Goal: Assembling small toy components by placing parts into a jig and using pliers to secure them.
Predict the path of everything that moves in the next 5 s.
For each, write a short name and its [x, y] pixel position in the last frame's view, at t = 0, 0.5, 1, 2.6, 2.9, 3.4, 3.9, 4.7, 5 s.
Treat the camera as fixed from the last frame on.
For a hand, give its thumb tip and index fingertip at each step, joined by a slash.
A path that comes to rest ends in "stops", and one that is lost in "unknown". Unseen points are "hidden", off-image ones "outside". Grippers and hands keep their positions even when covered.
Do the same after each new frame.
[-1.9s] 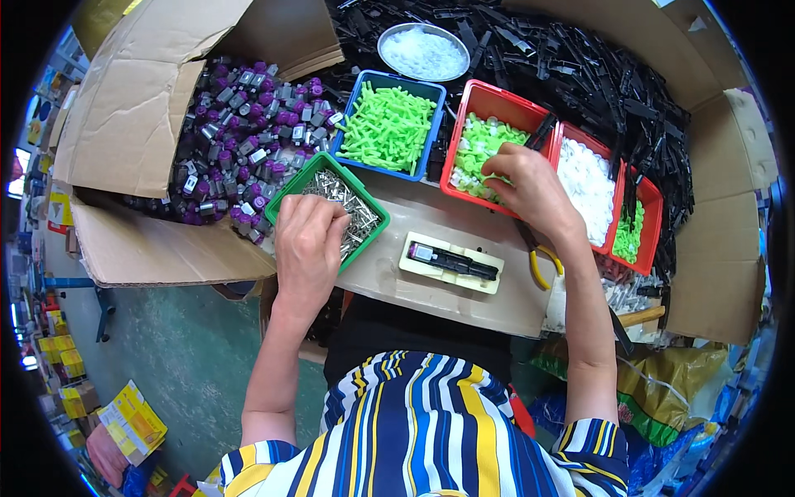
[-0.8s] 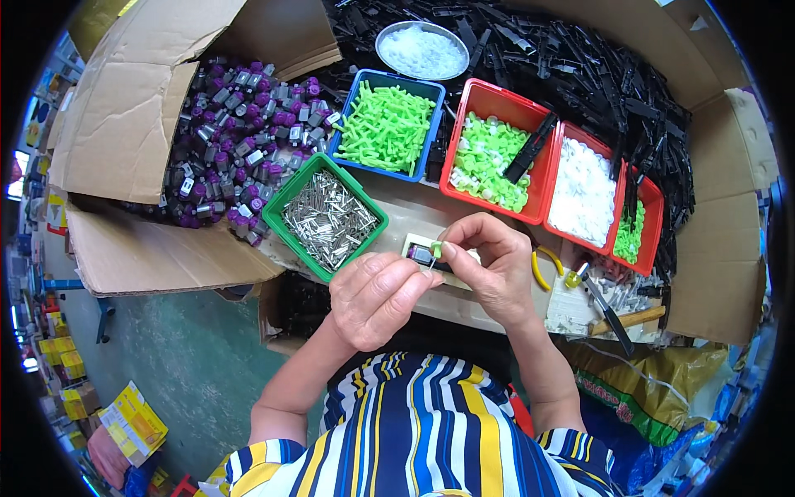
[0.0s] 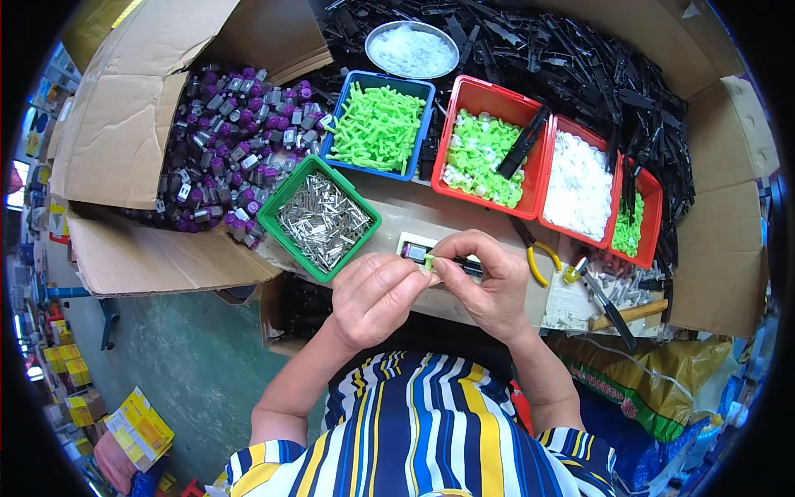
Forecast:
left hand: [429, 277]/[426, 269] [436, 289]/[435, 253] [429, 282]/[429, 245] [426, 285]/[429, 264] [427, 285]/[429, 262] [426, 288]/[429, 264] [423, 283]/[431, 261] [424, 282]/[433, 264] [415, 281]/[424, 264]
right hand: [435, 262]/[440, 255] [439, 278]/[443, 269] [449, 265]/[450, 257] [443, 260]/[445, 252] [447, 261]/[449, 251] [445, 262]/[447, 254] [447, 261]/[449, 254] stops

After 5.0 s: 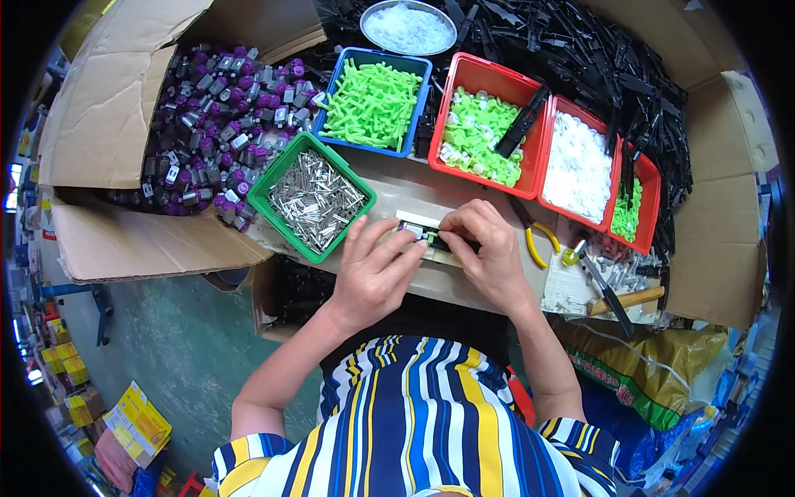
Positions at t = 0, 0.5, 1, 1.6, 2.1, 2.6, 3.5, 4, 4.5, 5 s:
white plastic gear: hidden hidden hidden hidden [491, 228] [464, 247] [454, 246] [458, 266] [451, 257] [447, 242]
metal axle pin: hidden hidden hidden [368, 212] [453, 248] [458, 253] [452, 255] [457, 268] [450, 260] hidden
left hand: [410, 263]/[420, 245] [380, 252]/[389, 235] [331, 210]/[327, 200] [359, 215]/[355, 210] [445, 252]/[445, 240] [453, 264]/[452, 251] [445, 250]/[443, 249] [452, 261]/[450, 254] [447, 278]/[444, 235] [427, 265]/[425, 242]
right hand: [445, 236]/[450, 229] [438, 235]/[448, 227] [563, 187]/[568, 179] [569, 185]/[571, 177] [495, 236]/[497, 233] [466, 256]/[470, 253] [464, 262]/[471, 253] [460, 272]/[461, 261] [461, 263]/[464, 257] [451, 249]/[455, 243]

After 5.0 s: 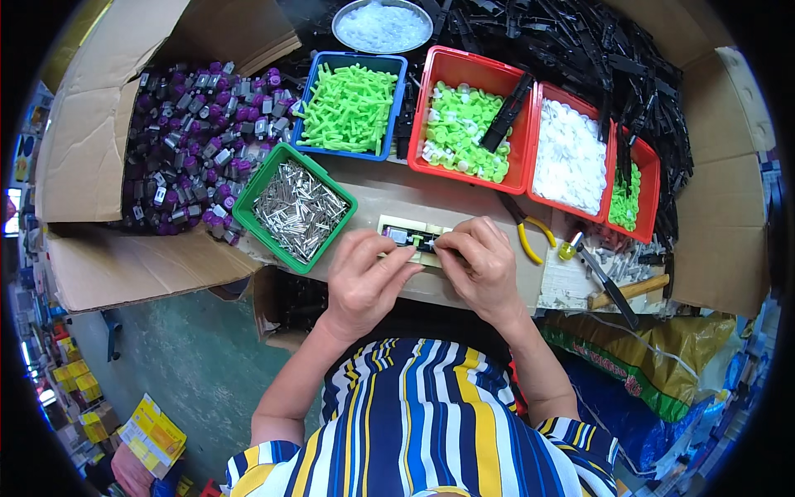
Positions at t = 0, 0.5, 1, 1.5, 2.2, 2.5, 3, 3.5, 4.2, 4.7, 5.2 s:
small green plastic gear: hidden hidden hidden hidden hidden [626, 203] [509, 261] [494, 286] [494, 297] [498, 284] [454, 284]
metal axle pin: hidden hidden hidden hidden hidden hidden hidden [327, 222] [419, 273] [454, 285] [454, 294]
left hand: [415, 269]/[410, 246] [416, 273]/[423, 256] [413, 271]/[421, 256] [405, 274]/[409, 258] [308, 218]/[303, 207] [305, 215]/[299, 209] [305, 215]/[300, 206] [319, 225]/[316, 221] [409, 277]/[405, 269] [441, 290]/[440, 280] [444, 302]/[447, 297]
right hand: [440, 251]/[443, 245] [436, 253]/[438, 246] [437, 257]/[437, 241] [532, 223]/[533, 211] [618, 209]/[622, 203] [625, 208]/[628, 203] [514, 272]/[520, 261] [515, 269]/[512, 257] [499, 299]/[504, 290] [502, 290]/[502, 277] [464, 292]/[460, 273]

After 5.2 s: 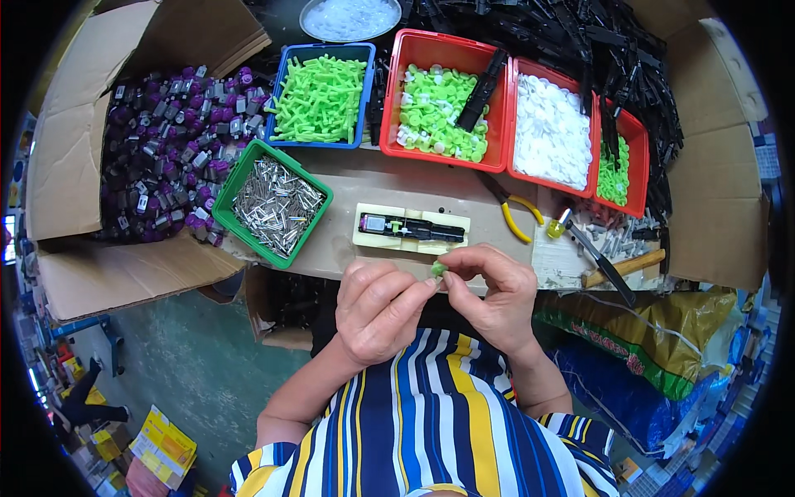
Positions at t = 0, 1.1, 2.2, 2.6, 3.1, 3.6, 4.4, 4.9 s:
small green plastic gear: [437, 268] [424, 268] [416, 260] [416, 250] [415, 227] stops
metal axle pin: [437, 278] [427, 278] [418, 265] [418, 254] hidden hidden hidden hidden
left hand: [427, 287]/[429, 282] [421, 285]/[415, 260] [416, 277]/[414, 247] [409, 273]/[406, 238] [407, 269]/[408, 247] [412, 265]/[413, 242] [404, 257]/[410, 239] [396, 261]/[399, 244]
right hand: [448, 276]/[443, 256] [437, 279]/[435, 270] [432, 268]/[428, 258] [432, 260]/[427, 249] [429, 235]/[429, 226] [429, 237]/[429, 226] [429, 242]/[424, 226] [493, 222]/[487, 203]

